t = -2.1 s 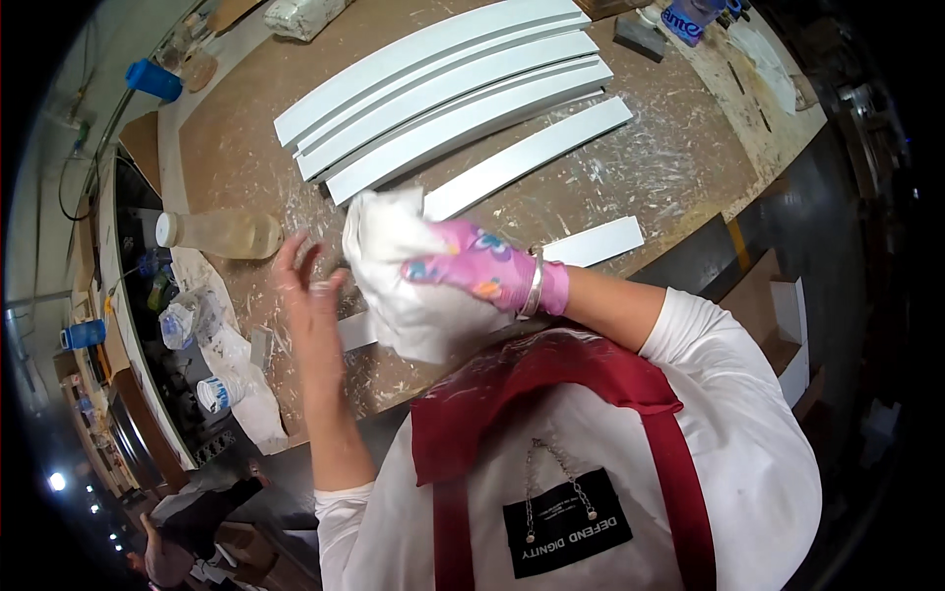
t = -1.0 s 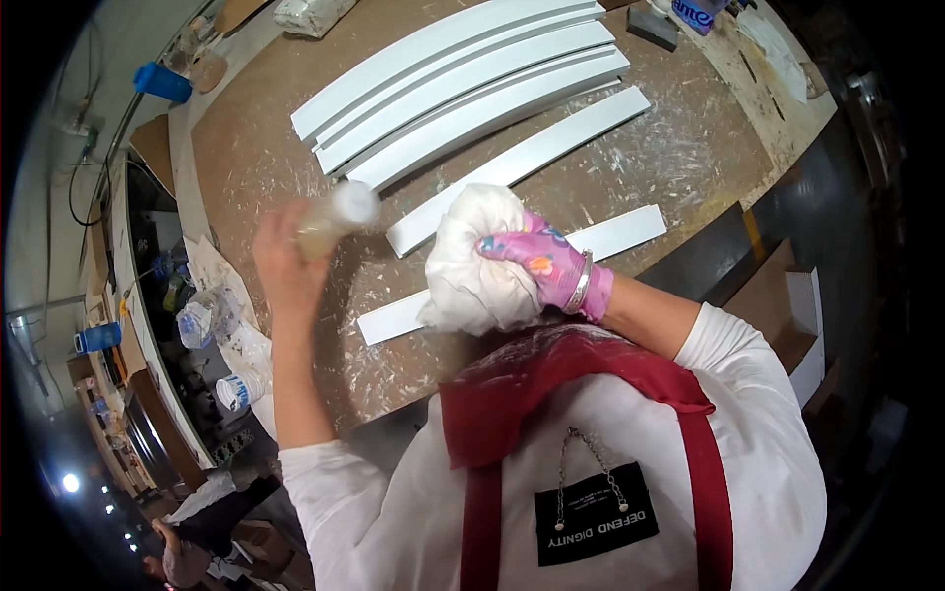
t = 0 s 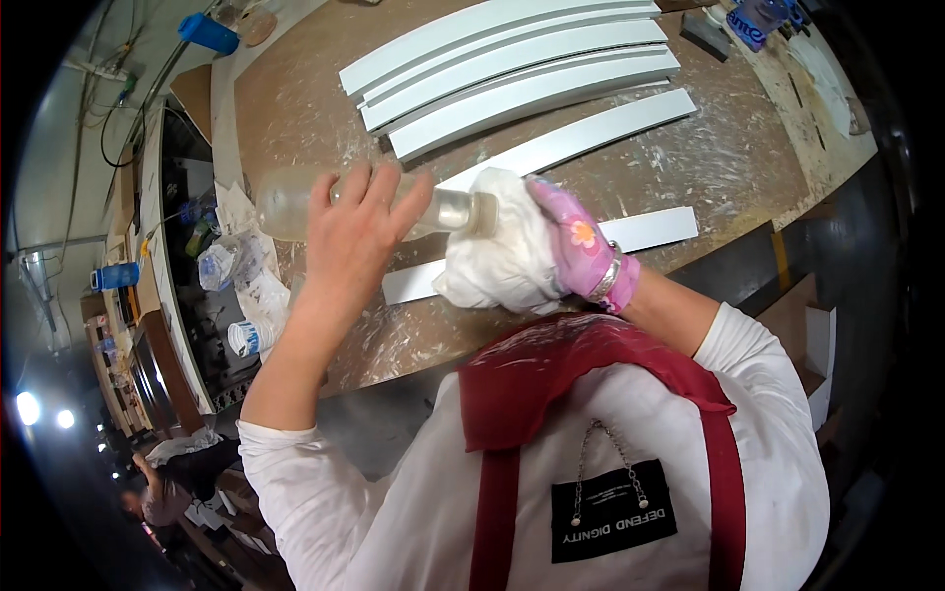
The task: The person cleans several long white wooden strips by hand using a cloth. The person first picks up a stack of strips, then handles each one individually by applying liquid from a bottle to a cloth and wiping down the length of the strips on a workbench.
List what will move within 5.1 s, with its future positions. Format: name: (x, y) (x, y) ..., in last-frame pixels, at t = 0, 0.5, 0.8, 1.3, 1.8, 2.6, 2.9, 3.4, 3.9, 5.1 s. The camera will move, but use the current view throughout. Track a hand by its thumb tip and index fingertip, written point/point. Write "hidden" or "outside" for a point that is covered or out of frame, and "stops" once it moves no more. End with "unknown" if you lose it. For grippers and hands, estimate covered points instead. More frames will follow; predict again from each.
white cloth: (499, 251) (645, 172) (582, 155) (593, 141) (630, 153) (659, 142) (653, 95) (731, 93) (693, 122) (520, 143)
clear bottle with white cap: (369, 205) (272, 172) stops
long white wooden strip: (554, 148) (554, 148) (554, 148) (544, 155) (560, 151) (554, 152) (546, 154) (553, 150) (572, 160) (608, 162)
left hand: (382, 214)/(420, 176) (280, 157)/(253, 158) (320, 190)/(277, 179) (453, 213)/(442, 183) (453, 216)/(444, 183) (444, 222)/(435, 186) (440, 225)/(432, 191) (442, 223)/(434, 189) (448, 219)/(440, 174) (474, 222)/(474, 209)
right hand: (527, 183)/(484, 188) (686, 189)/(684, 125) (597, 132)/(595, 81) (570, 171)/(559, 164) (604, 146)/(601, 136) (641, 144)/(634, 136) (596, 119)/(594, 106) (709, 105)/(714, 106) (702, 99)/(698, 81) (506, 231)/(477, 202)

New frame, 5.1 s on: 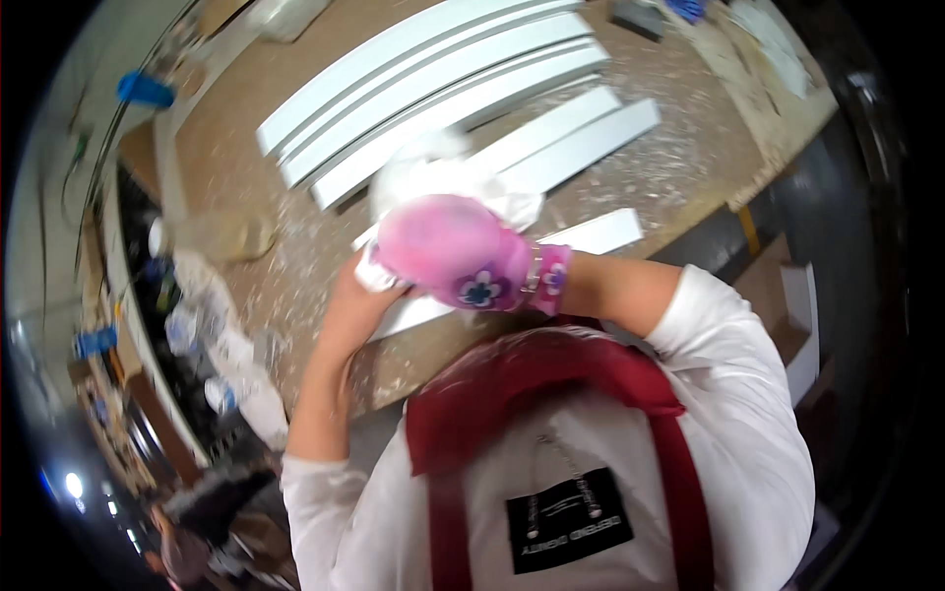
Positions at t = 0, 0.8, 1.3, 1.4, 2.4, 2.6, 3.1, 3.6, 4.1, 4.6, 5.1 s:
white cloth: (436, 177) (627, 108) (654, 115) (658, 119) (634, 170) (633, 192) (648, 162) (648, 166) (646, 156) (680, 169) (481, 149)
long white wooden strip: (539, 173) (494, 181) (485, 202) (485, 202) (485, 202) (485, 202) (487, 195) (482, 227) (473, 268) (480, 287) (480, 287)
long white wooden strip: (509, 148) (509, 148) (509, 148) (509, 148) (509, 148) (509, 148) (509, 148) (509, 148) (509, 148) (509, 148) (561, 120)
left hand: (403, 265)/(402, 250) (364, 245)/(382, 257) (342, 264)/(349, 258) (341, 267)/(347, 261) (496, 289)/(514, 246) (496, 291)/(513, 248) (472, 233)/(462, 197) (383, 294)/(388, 272) (462, 316)/(439, 271) (384, 264)/(352, 219) (373, 248)/(361, 219)
right hand: (433, 272)/(401, 246) (626, 112)/(619, 96) (645, 118)/(644, 102) (651, 123)/(650, 104) (670, 218)/(661, 201) (613, 264)/(597, 254) (658, 188)/(658, 173) (667, 179)/(664, 169) (664, 180)/(669, 162) (700, 139)/(695, 126) (399, 221)/(393, 217)

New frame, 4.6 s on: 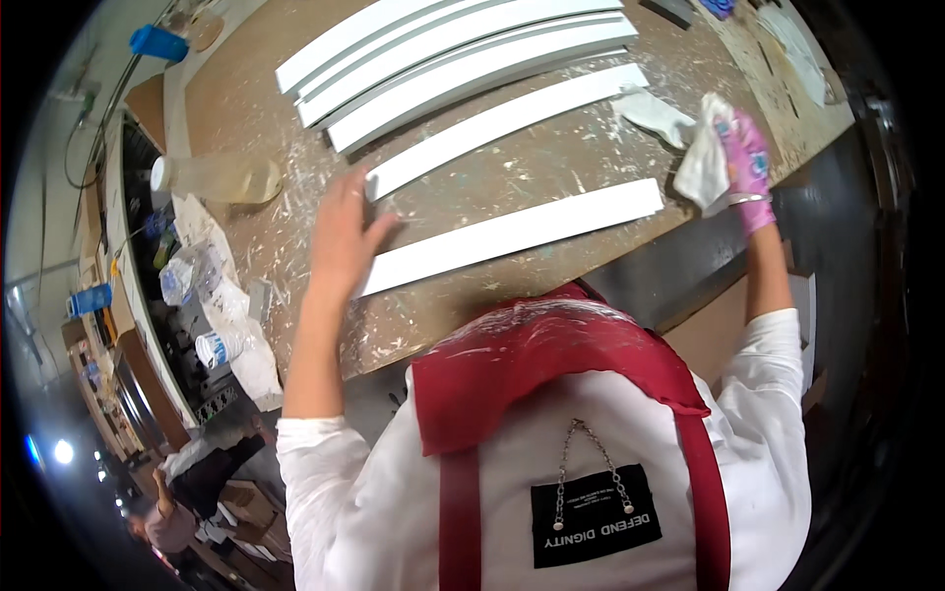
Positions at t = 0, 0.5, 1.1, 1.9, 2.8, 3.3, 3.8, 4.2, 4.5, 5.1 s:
white cloth: (697, 148) (500, 109) (497, 105) (697, 111) (611, 93) (663, 109) (457, 130) (438, 138) (568, 96) (704, 113)
long white wooden strip: (502, 118) (589, 86) (598, 87) (519, 112) (490, 152) (495, 148) (508, 138) (493, 145) (498, 145) (502, 141)
left hand: (394, 216)/(365, 167) (382, 202)/(373, 172) (390, 198)/(376, 155) (433, 175)/(428, 142) (420, 199)/(423, 155) (357, 224)/(344, 186) (373, 217)/(363, 189) (373, 220)/(366, 191) (364, 232)/(356, 204) (460, 175)/(458, 135)
right hand: (719, 120)/(713, 108) (411, 176)/(405, 172) (407, 180)/(397, 177) (678, 82)/(684, 71) (535, 140)/(519, 125) (655, 88)/(643, 71) (395, 200)/(378, 188) (378, 220)/(374, 216) (539, 114)/(538, 110) (669, 95)/(676, 88)

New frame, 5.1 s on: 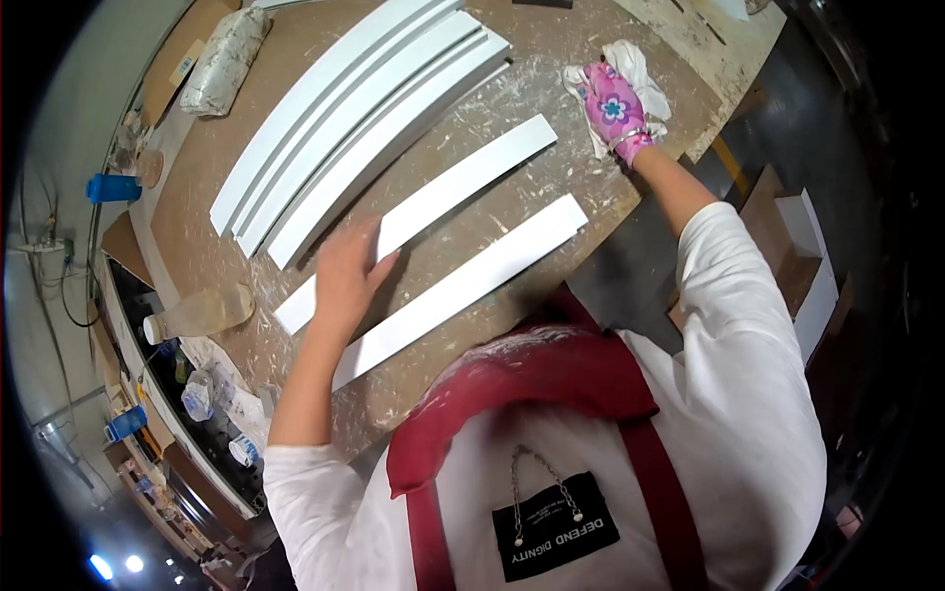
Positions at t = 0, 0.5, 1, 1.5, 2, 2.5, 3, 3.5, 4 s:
white cloth: (623, 89) (585, 92) (598, 95) (598, 95) (540, 182) (567, 160) (556, 81) (276, 96) outside
long white wooden strip: (416, 211) (439, 299) (447, 296) (461, 284) (436, 309) (436, 302) (453, 304) stops
long white wooden strip: (317, 81) (317, 81) (317, 81) (317, 81) (317, 81) (317, 81) (305, 99) (300, 118) (310, 107)
left hand: (391, 255)/(376, 219) (395, 354)/(375, 309) (314, 381)/(324, 369) (331, 365)/(303, 336) (506, 288)/(494, 227) (504, 284)/(492, 225) (290, 163)/(260, 138) (278, 130)/(278, 134) (280, 128)/(278, 122)
right hand: (580, 85)/(586, 74) (587, 102)/(584, 62) (575, 209)/(575, 192) (597, 148)/(608, 99) (564, 186)/(541, 157) (588, 155)/(563, 128) (561, 57)/(554, 49) (297, 94)/(294, 90) outside

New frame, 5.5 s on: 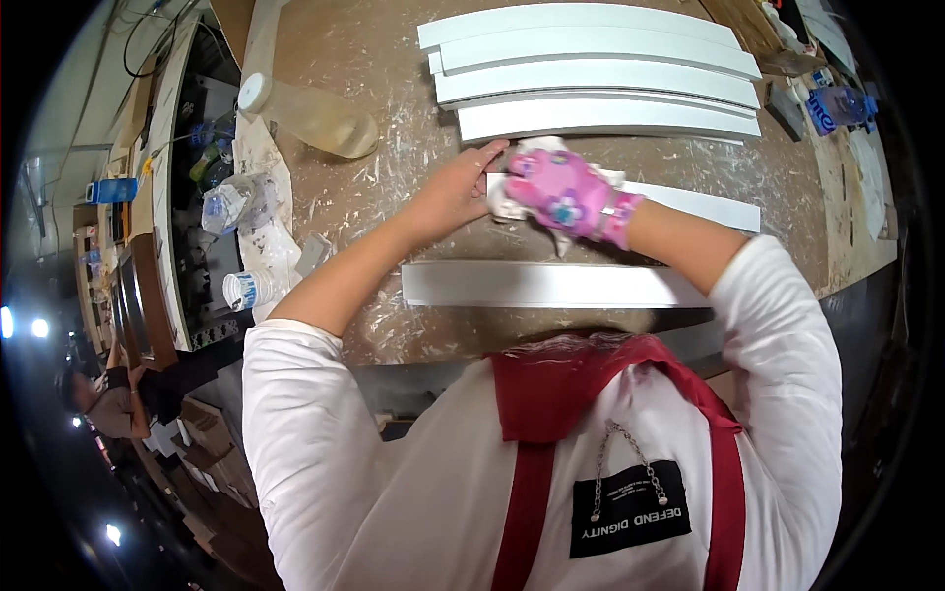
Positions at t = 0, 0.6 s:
left hand: (496, 201)/(500, 141) (494, 179)/(509, 206)
right hand: (520, 206)/(515, 187) (563, 187)/(548, 166)

